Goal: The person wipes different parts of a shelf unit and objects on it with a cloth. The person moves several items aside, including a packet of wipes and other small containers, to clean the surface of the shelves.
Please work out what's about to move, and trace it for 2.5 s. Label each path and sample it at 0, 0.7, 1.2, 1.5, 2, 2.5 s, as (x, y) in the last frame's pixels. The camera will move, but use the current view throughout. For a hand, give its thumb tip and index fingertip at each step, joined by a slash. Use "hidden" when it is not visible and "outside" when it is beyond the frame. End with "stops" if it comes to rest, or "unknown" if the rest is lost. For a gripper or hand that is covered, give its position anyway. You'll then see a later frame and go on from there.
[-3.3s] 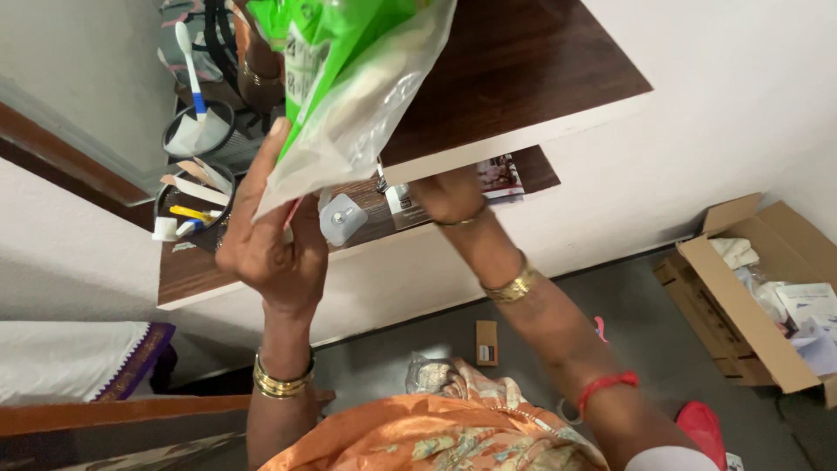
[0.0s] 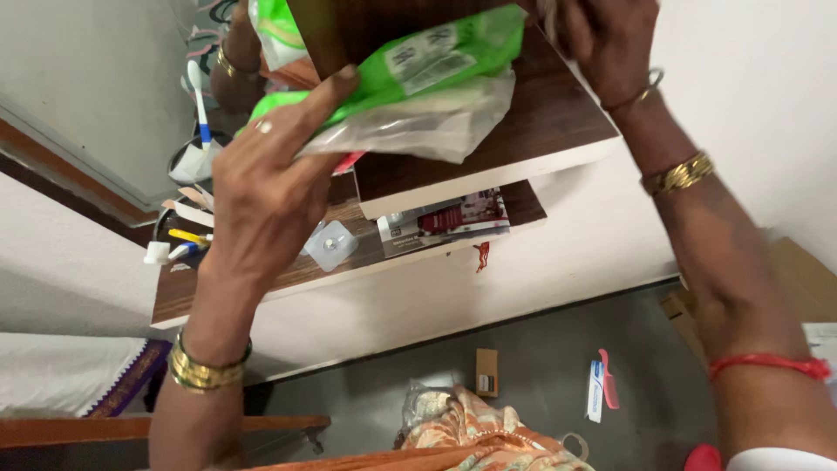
green and clear plastic wipes packet: (412, 89) (437, 87) (430, 122) (429, 122) (428, 124) (428, 103)
beige patterned cloth: (549, 16) (540, 124) (535, 176) (553, 195) (546, 208) (571, 243)
left hand: (337, 146)/(341, 136) (413, 148)/(446, 117) (446, 198)/(461, 146) (439, 184)/(473, 146) (442, 184)/(474, 146) (452, 192)/(481, 141)
right hand: (569, 2)/(574, 5) (527, 166)/(532, 160) (520, 186)/(532, 183) (551, 203)/(548, 193) (549, 210)/(538, 195) (574, 242)/(566, 222)

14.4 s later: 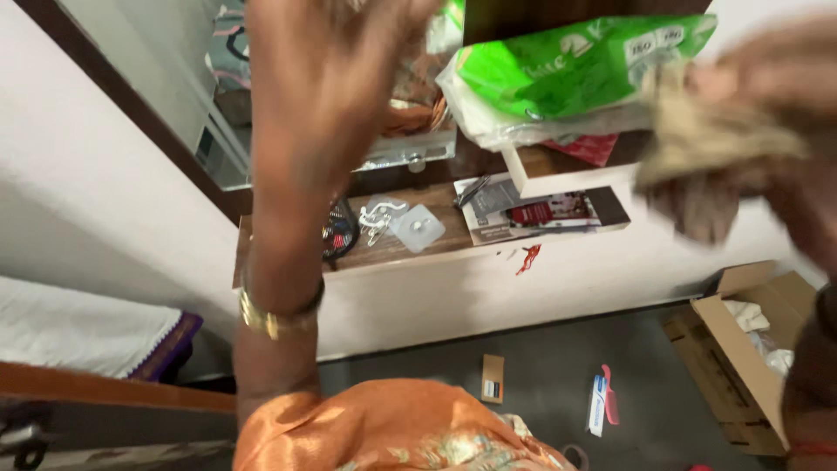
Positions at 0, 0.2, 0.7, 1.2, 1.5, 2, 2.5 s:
beige patterned cloth: (706, 150) (607, 331) (496, 342) (460, 281) (372, 284) (301, 306) (425, 335)
left hand: (419, 84)/(393, 14) (491, 311)/(482, 246) (492, 338)/(490, 312) (411, 325)/(409, 304) (303, 324)/(302, 305) (224, 308)/(223, 292) (371, 366)/(381, 333)
right hand: (643, 167)/(638, 115) (615, 327)/(603, 283) (505, 349)/(492, 314) (481, 276)/(478, 255) (385, 273)/(382, 254) (328, 287)/(327, 264) (446, 355)/(450, 317)

